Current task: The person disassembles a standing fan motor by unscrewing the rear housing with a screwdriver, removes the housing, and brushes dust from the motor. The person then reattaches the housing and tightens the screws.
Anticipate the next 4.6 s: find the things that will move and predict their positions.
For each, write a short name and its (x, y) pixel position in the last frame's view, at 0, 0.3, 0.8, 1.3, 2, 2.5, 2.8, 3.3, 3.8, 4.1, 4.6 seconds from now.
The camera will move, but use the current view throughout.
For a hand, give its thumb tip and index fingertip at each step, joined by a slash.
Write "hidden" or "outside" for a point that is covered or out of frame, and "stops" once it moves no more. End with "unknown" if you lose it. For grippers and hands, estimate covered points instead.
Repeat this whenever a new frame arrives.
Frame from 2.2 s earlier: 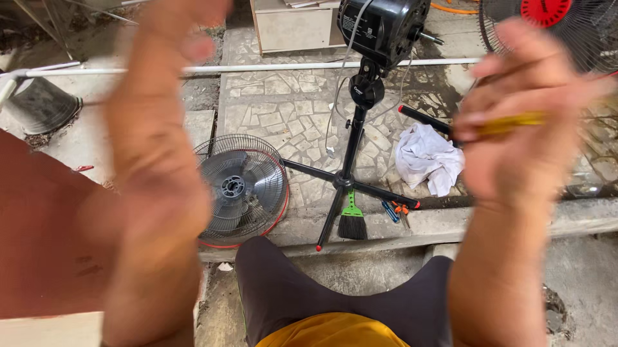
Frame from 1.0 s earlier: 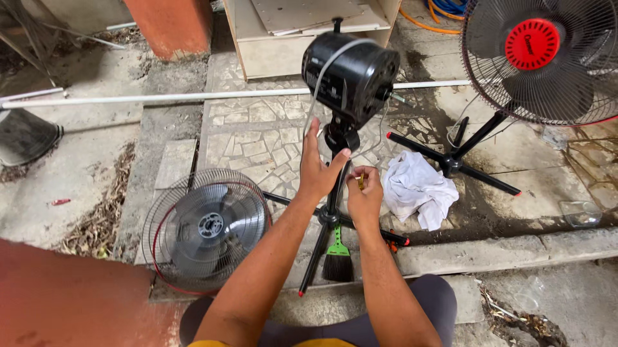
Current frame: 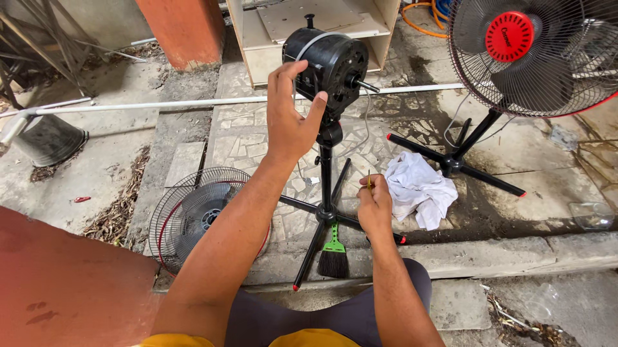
yellow screwdriver: (369, 182) (380, 149) (378, 84) (378, 81) (376, 79) (377, 77) (375, 77) (375, 77) (376, 78) (375, 77) (368, 75)
left hand: (322, 92)/(305, 60) (341, 60)/(338, 26) (344, 121)/(344, 32) (342, 120)/(344, 35) (355, 119)/(343, 36) (333, 63)/(302, 13) (332, 76)/(291, 17) (333, 74)/(293, 22) stops
right hand: (364, 187)/(362, 181) (373, 153)/(380, 136) (380, 85)/(386, 85) (376, 81)/(381, 81) (374, 81)/(379, 79) (374, 80)/(378, 78) (372, 80)/(376, 77) (372, 78)/(377, 79) (370, 79)/(377, 80) (369, 80)/(378, 83) (366, 80)/(381, 89)

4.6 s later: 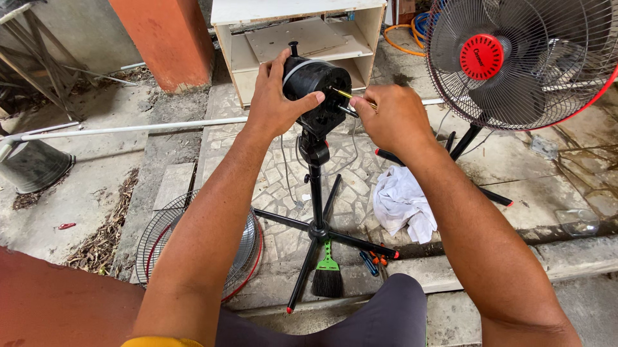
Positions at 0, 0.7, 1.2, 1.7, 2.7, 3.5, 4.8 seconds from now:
black standing fan without blades: (320, 108) (320, 107) (320, 106) (319, 106) (320, 111) (314, 99) (312, 96)
yellow screwdriver: (355, 98) (361, 92) (362, 94) (356, 92) (348, 81) (353, 74) (352, 74)
left hand: (322, 98)/(286, 50) (323, 98)/(287, 50) (324, 97)/(286, 49) (325, 97)/(285, 49) (327, 102)/(279, 49) (327, 126)/(271, 56) (283, 100)/(305, 106)
right hand: (353, 103)/(368, 111) (361, 101)/(373, 95) (359, 102)/(372, 91) (362, 97)/(379, 99) (339, 86)/(350, 94) (341, 83)/(345, 91) (334, 82)/(342, 89)

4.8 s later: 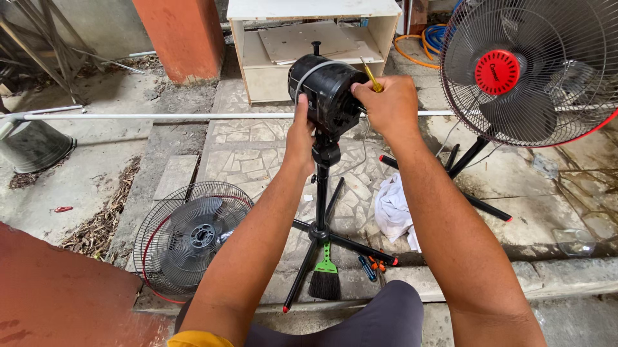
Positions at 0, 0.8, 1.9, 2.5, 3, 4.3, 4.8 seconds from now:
left hand: (300, 100)/(320, 108) (316, 104)/(302, 99) (317, 104)/(301, 100) (319, 105)/(302, 101) (319, 106)/(300, 104) (316, 117)/(315, 113) (317, 221)/(310, 204)

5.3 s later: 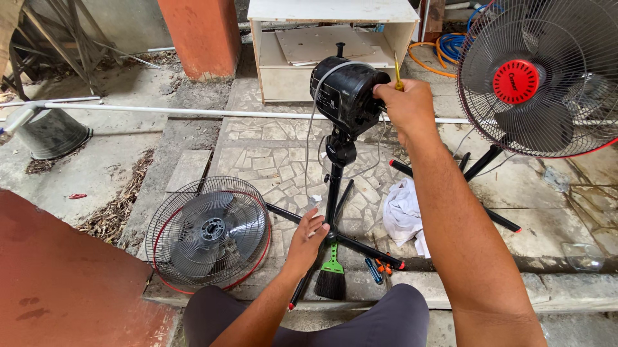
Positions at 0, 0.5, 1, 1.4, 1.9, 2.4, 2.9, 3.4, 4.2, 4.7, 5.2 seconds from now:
black standing fan without blades: (348, 98) (346, 98) (353, 97) (352, 98) (357, 100) (360, 102) (360, 101) (360, 101) (375, 119) stops
yellow screwdriver: (398, 79) (389, 79) (388, 80) (389, 82) (398, 91) (402, 86) (408, 94) (409, 123) (404, 122) (401, 120) (398, 116)
left hand: (326, 223)/(317, 207) (335, 48)/(330, 45) (344, 48)/(339, 56) (347, 47)/(339, 55) (351, 54)/(349, 56) (353, 64)/(334, 41) (347, 86)/(322, 58) (352, 134)/(343, 123) (368, 108)/(379, 94) (368, 110)/(375, 96) (368, 109)/(375, 98)
right hand: (376, 88)/(378, 93) (367, 91)/(369, 96) (370, 93)/(374, 100) (373, 95)/(377, 104) (377, 103)/(382, 107) (379, 101)/(381, 102) (395, 107)/(399, 105) (409, 126)/(418, 124) (401, 123)/(407, 121) (395, 123)/(410, 118) (398, 123)/(411, 118)

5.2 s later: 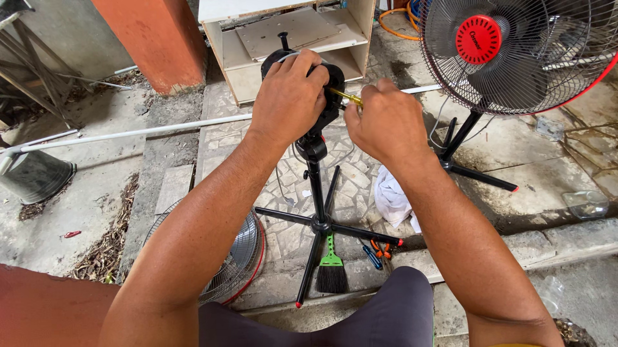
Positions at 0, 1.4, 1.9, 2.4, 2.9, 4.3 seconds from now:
black standing fan without blades: (326, 106) (304, 86) (307, 85) (308, 90) (302, 110) (294, 112)
yellow screwdriver: (351, 97) (338, 67) (348, 61) (367, 69) (460, 224) (455, 309)
left hand: (319, 95)/(322, 82) (317, 105)/(263, 47) (322, 103)/(262, 41) (319, 110)/(258, 51) (321, 198)/(308, 181) (320, 154)/(298, 138)
right hand: (353, 104)/(365, 97) (329, 76)/(337, 88) (332, 79)/(335, 80) (356, 92)/(358, 94) (447, 231)/(450, 235) (444, 303)/(447, 318)

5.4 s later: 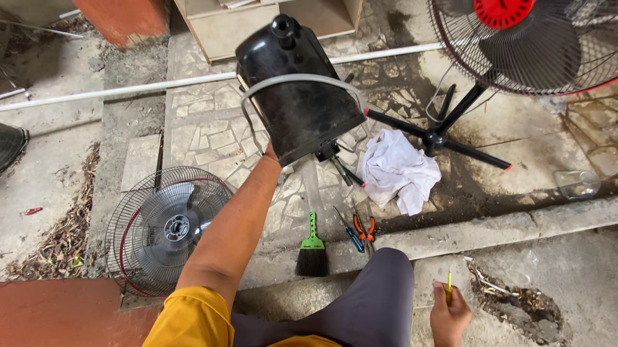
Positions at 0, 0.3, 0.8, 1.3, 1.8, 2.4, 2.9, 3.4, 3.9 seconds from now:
black standing fan without blades: (297, 96) (320, 127) (339, 207) (345, 251) (352, 265) (353, 278) (355, 281) stops
yellow screwdriver: (449, 287) (438, 268) (393, 338) outside outside outside outside outside outside
left hand: (310, 129)/(307, 117) (313, 138)/(318, 128) (319, 168)/(317, 141) (339, 201)/(324, 166) (344, 210)/(335, 177) (349, 223)/(337, 193) (351, 227)/(337, 191) (354, 233)/(334, 194) (356, 231)/(335, 191)
right hand: (438, 284)/(437, 285) (424, 267)/(422, 264) (363, 336)/(414, 311) outside/(390, 337) outside outside outside outside outside

